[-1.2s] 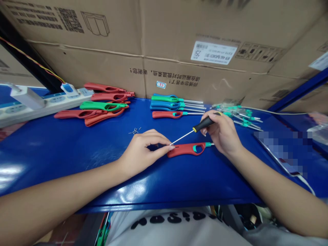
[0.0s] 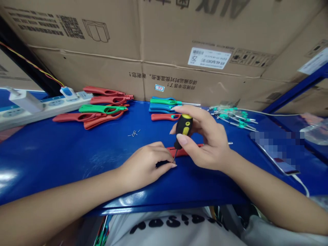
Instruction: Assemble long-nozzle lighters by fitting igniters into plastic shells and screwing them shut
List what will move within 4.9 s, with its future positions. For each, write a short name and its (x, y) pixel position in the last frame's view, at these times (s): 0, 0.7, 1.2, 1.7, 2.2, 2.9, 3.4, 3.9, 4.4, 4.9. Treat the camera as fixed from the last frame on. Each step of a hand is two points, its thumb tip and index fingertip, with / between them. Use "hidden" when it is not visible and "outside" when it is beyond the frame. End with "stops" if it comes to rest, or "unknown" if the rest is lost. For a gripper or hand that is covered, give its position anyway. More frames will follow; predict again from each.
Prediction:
black and yellow screwdriver: (181, 135) (201, 120) (189, 127) (187, 129) (183, 128) (185, 128) (191, 132) (194, 136) (188, 130) (186, 129)
red long-nozzle lighter: (184, 150) (191, 149) (187, 150) (186, 150) (186, 151) (193, 152) stops
left hand: (177, 165)/(178, 168) (176, 161)/(178, 141) (171, 160)/(176, 143) (172, 159)/(178, 146) (172, 158)/(174, 152) (175, 162)/(176, 153) (174, 163)/(177, 156) (174, 162)/(180, 153) stops
right hand: (175, 143)/(173, 113) (191, 127)/(206, 94) (180, 136)/(190, 107) (180, 139)/(186, 110) (175, 139)/(176, 112) (188, 126)/(179, 106) (181, 134)/(182, 115) (181, 141)/(181, 123) (194, 125)/(178, 110) (193, 124)/(176, 110)

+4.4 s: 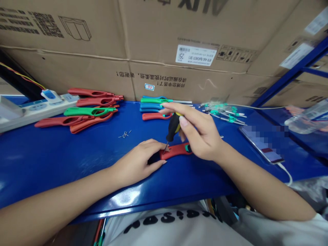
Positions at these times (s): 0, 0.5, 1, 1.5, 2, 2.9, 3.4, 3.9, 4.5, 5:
red long-nozzle lighter: (182, 149) (181, 150) (182, 149) (181, 149) (182, 149) (182, 149) (182, 150) (181, 151) (175, 153) (177, 151)
right hand: (179, 123)/(162, 109) (178, 122)/(161, 108) (168, 132)/(167, 114) (175, 130)/(165, 112) (182, 124)/(163, 105) (181, 122)/(164, 110) (180, 122)/(161, 114) (176, 123)/(158, 116) (165, 141)/(161, 127) (173, 133)/(161, 122)

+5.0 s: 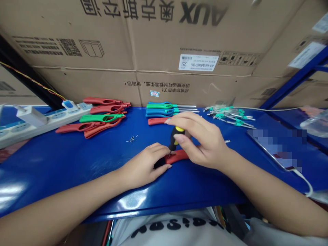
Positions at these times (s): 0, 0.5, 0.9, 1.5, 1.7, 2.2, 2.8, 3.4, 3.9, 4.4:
black and yellow screwdriver: (175, 139) (184, 133) (219, 109) (215, 117) (213, 120) (207, 122) (206, 123) (208, 120) (211, 117) (212, 115)
red long-nozzle lighter: (182, 155) (186, 154) (180, 154) (168, 118) (167, 118) (169, 118) (169, 118) (166, 119) stops
green plastic shell half: (101, 118) (101, 118) (101, 118) (101, 118) (101, 118) (101, 118) (101, 118) (101, 118) (104, 115) (114, 115)
left hand: (172, 166)/(177, 158) (167, 165)/(174, 155) (166, 159)/(172, 146) (159, 120)/(161, 118) (158, 121)/(161, 118) (164, 122)/(165, 116) (161, 122)/(163, 116) (142, 110)/(141, 104) (115, 116)/(106, 114) (115, 116)/(110, 122)
right hand: (176, 138)/(165, 128) (177, 137)/(184, 127) (212, 110)/(215, 106) (213, 118)/(215, 115) (213, 123)/(216, 122) (206, 125)/(209, 125) (205, 126)/(208, 125) (207, 122)/(210, 123) (209, 119)/(213, 118) (209, 113)/(208, 110)

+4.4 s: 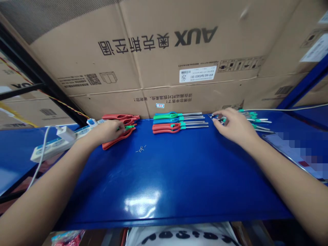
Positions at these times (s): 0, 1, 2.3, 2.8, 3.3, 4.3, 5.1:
black and yellow screwdriver: (218, 121) (218, 128) stops
green plastic shell half: (126, 128) (167, 162) (181, 166) (181, 166) (179, 164) (172, 163) (172, 163)
green plastic shell half: hidden (168, 165) (175, 150) (169, 148) stops
igniter with metal nozzle and wires: hidden hidden hidden hidden (245, 117) (182, 148) (178, 158)
left hand: (126, 130)/(122, 135) (157, 171)/(164, 151) (174, 170)/(173, 159) (171, 174)/(170, 166) (168, 170)/(170, 163) (169, 159)/(169, 143) (175, 165)/(177, 162)
right hand: (214, 120)/(213, 117) (191, 162)/(183, 156) (204, 134)/(207, 136) (243, 128)/(242, 127) (242, 115)/(243, 115) (193, 151)/(190, 148) (185, 162)/(180, 157)

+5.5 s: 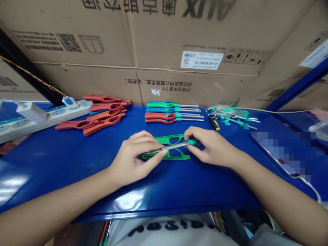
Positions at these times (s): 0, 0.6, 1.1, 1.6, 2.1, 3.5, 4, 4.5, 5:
igniter with metal nozzle and wires: (174, 146) (174, 151) (185, 149) (189, 156) (187, 153) (181, 156) stops
left hand: (166, 154)/(168, 152) (169, 157)/(172, 150) (162, 148)/(167, 144) (164, 152)/(169, 150) (162, 150)/(167, 151) (161, 151)/(167, 150) (159, 150)/(164, 151) (161, 151)/(163, 152) (161, 153)/(163, 154)
right hand: (188, 145)/(186, 142) (182, 154)/(179, 152) (193, 150)/(193, 150) (196, 157)/(197, 157) (193, 156)/(195, 155) (180, 156)/(180, 155) (180, 155)/(178, 154) (179, 155)/(177, 155) (180, 153)/(179, 155)

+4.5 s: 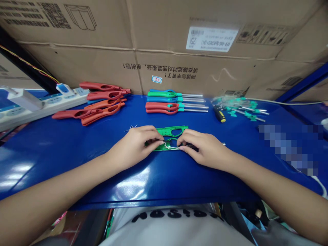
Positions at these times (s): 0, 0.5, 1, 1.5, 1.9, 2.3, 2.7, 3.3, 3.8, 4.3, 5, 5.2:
green plastic shell half: (167, 146) (167, 146) (167, 146) (167, 147) (168, 147) (172, 150) stops
left hand: (163, 142)/(164, 143) (162, 144)/(165, 145) (162, 142)/(164, 145) (162, 146)/(163, 147) (164, 151)/(169, 144) (170, 156)/(174, 144) (170, 156)/(177, 148) (170, 156)/(177, 147) (170, 156)/(176, 145) (169, 155)/(172, 150) (167, 155)/(172, 150) (167, 154)/(174, 149)
right hand: (181, 147)/(179, 147) (183, 145)/(182, 147) (179, 156)/(183, 150) (178, 157)/(182, 152) (181, 146)/(183, 148) (178, 145)/(181, 147) (179, 144)/(183, 147) (179, 145)/(181, 149) (179, 145)/(181, 148) (183, 152)/(183, 150) (184, 148)/(186, 148) (185, 146)/(186, 146)

